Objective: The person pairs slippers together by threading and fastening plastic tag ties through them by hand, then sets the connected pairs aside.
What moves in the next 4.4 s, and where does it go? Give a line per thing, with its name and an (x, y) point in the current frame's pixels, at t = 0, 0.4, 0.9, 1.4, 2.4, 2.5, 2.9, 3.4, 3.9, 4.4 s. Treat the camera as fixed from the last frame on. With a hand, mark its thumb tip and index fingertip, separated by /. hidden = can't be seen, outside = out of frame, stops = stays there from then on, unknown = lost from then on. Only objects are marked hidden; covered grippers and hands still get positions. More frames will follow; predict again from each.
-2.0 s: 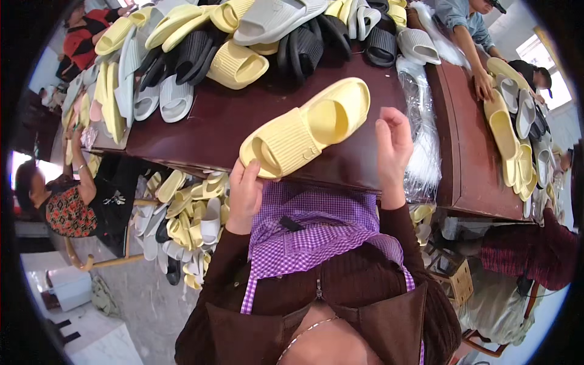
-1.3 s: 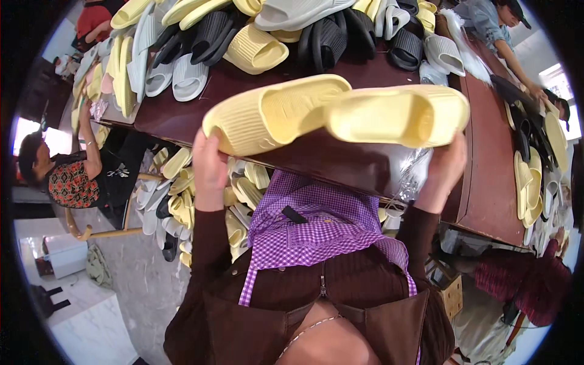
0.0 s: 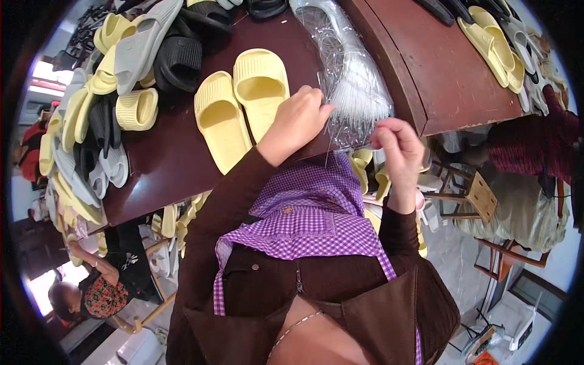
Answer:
thin clear plastic tag tie: hidden (326, 108) (331, 157) (310, 155) (383, 139) (373, 139) (301, 189) (287, 193) (276, 151) (247, 127)
left hand: (328, 106)/(318, 103) (324, 99)/(318, 99) (317, 169)/(314, 166) (288, 188)/(288, 189) (361, 148)/(363, 147) (351, 153)/(353, 150) (279, 197)/(271, 190) (263, 197)/(256, 193) (257, 150)/(251, 152) (241, 133)/(236, 136)
right hand: (381, 131)/(377, 124) (353, 116)/(349, 105) (353, 98)/(352, 82) (340, 124)/(328, 115) (443, 129)/(433, 126) (432, 121)/(423, 121) (312, 152)/(316, 162) (307, 157)/(309, 168) (296, 114)/(293, 116) (346, 109)/(347, 105)

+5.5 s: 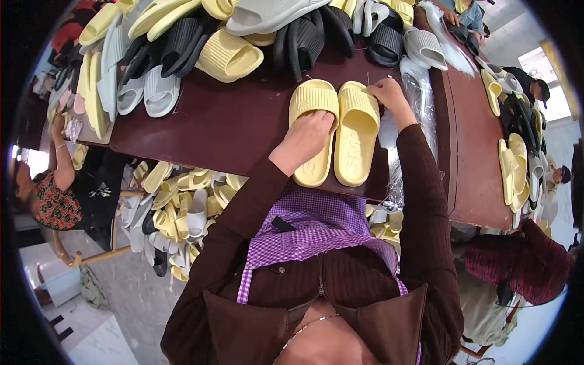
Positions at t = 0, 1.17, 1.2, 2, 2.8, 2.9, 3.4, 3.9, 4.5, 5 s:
thin clear plastic tag tie: (367, 86) (342, 64) (342, 64) (349, 78) (342, 83) (342, 84) (341, 85) (342, 88) stops
left hand: (323, 127)/(328, 122) (329, 109)/(332, 97) (328, 104)/(330, 92) (333, 82)/(334, 84) (335, 81)/(335, 82) (335, 80)/(335, 81) (336, 84)/(335, 82) (337, 90)/(337, 89) (341, 90)/(341, 88) (336, 88)/(338, 85)
right hand: (369, 89)/(372, 89) (344, 68)/(341, 70) (344, 69)/(341, 71) (361, 85)/(357, 84) unknown

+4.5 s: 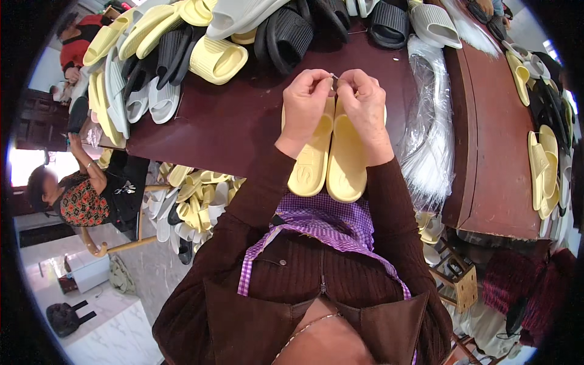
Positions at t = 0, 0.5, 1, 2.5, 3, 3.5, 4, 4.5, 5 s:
yellow slide slipper: (312, 146) (312, 146) (312, 146) (522, 133) stops
yellow slide slipper: (349, 148) (349, 148) (349, 148) (541, 137) (534, 145) stops
light gray slide slipper: (240, 12) (240, 12) (240, 12) (240, 12) (241, 4) (281, 82) (284, 116) (242, 114) (296, 111)
light gray slide slipper: hidden hidden hidden outside outside (370, 76) (366, 115) (407, 124) (369, 151)
left hand: (329, 81)/(328, 79) (324, 79)/(326, 76) (325, 79)/(328, 75) (258, 71)/(259, 69) (223, 29)/(234, 28) (235, 111)/(249, 107) (240, 134)/(253, 133) (170, 132)/(182, 127) (259, 59)/(267, 60)
right hand: (343, 84)/(343, 85) (339, 85)/(339, 84) (337, 82)/(336, 78) (550, 128)/(551, 125) (378, 147)/(376, 143) (416, 126)/(414, 107) (406, 130)/(398, 133) (467, 141)/(458, 138) (397, 94)/(391, 93)

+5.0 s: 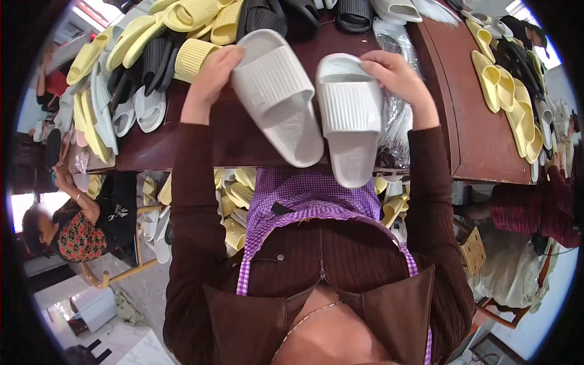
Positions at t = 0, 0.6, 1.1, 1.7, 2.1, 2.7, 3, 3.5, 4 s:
light gray slide slipper: (278, 96) (291, 112) stops
light gray slide slipper: (350, 117) (357, 136) (359, 135) (350, 134) (343, 126) stops
thin clear plastic tag tie: hidden hidden hidden hidden (400, 133) (399, 156) (373, 130) (353, 103) (200, 88)
left hand: (240, 53)/(247, 54) (339, 104)/(337, 85) (365, 136)/(368, 121) (362, 152)/(365, 145) (357, 141)/(358, 135) (382, 157)/(388, 153) (355, 129)/(360, 130) (328, 119)/(336, 123) (210, 103)/(220, 102)
right hand: (366, 65)/(362, 66) (409, 65)/(402, 56) (532, 184)/(535, 181) (398, 134)/(391, 125) (412, 129)/(410, 126) (421, 156)/(423, 153) (390, 136)/(393, 122) (394, 126)/(394, 117) (410, 119)/(406, 113)

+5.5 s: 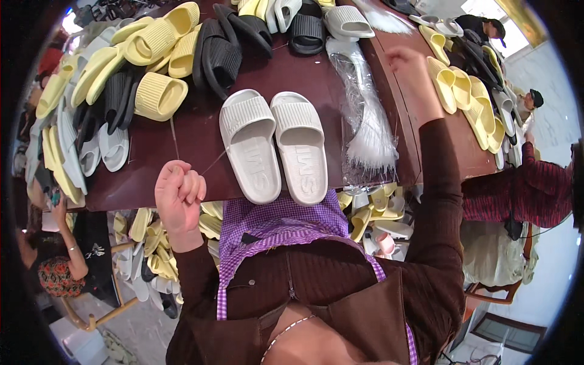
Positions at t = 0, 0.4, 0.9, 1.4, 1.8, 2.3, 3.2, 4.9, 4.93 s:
thin clear plastic tag tie: (178, 155) (206, 152) (292, 153) (317, 201) (296, 187) (296, 149) (250, 80) (273, 84) (272, 84)
left hand: (174, 166)/(184, 168) (198, 176)/(210, 180) (266, 169)/(275, 172) (281, 209)/(281, 206) (283, 216)/(278, 215) (282, 161)/(277, 167) (264, 140)/(266, 135) (264, 95)/(265, 94) (263, 94)/(264, 94)
right hand: (394, 61)/(385, 54) (376, 84)/(367, 79) (334, 151)/(325, 142) (359, 149)/(361, 165) (314, 157)/(323, 160) (314, 126)/(321, 134) (257, 84)/(256, 81) (277, 86)/(272, 86) (276, 87)/(271, 87)

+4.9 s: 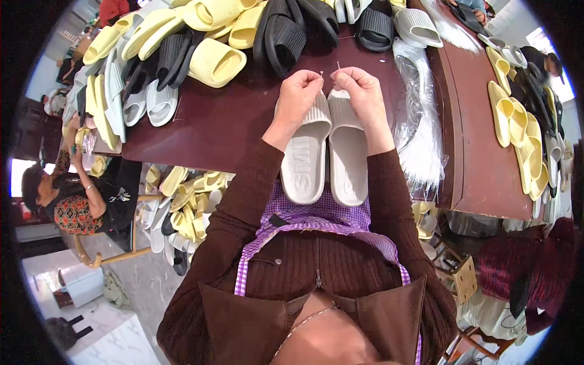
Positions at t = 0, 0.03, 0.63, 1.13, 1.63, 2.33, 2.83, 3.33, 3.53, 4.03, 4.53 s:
light gray slide slipper: (306, 146) (306, 146) (306, 146) (306, 146) (306, 146) (306, 146) (342, 125) (515, 108) stops
light gray slide slipper: (349, 149) (349, 149) (349, 149) (349, 149) (349, 149) (354, 138) (401, 106) (538, 112) (546, 125) stops
nested pair of black slippers: (280, 38) (280, 38) (280, 38) (280, 38) (280, 38) (280, 38) (280, 38) (280, 38) (280, 38) (270, 42) (264, 85)
thin clear plastic tag tie: (334, 73) (333, 73) (325, 80) (325, 82) (319, 88) hidden hidden hidden hidden hidden hidden
left hand: (323, 82)/(323, 81) (322, 81)/(323, 81) (322, 80)/(324, 78) (320, 83)/(323, 82) (314, 89)/(317, 88) (261, 71)/(261, 66) (260, 76)/(260, 72) (272, 76)/(267, 72) (280, 70)/(264, 69) (254, 69)/(248, 73) (236, 148)/(237, 135)
right hand: (337, 76)/(333, 74) (336, 77)/(331, 76) (330, 88)/(328, 89) (330, 86)/(328, 86) (324, 91)/(323, 91) (327, 145)/(341, 142) (368, 123)/(378, 130) (545, 112)/(548, 108) (482, 124)/(484, 113) (360, 151)/(358, 144) (315, 155)/(312, 142)

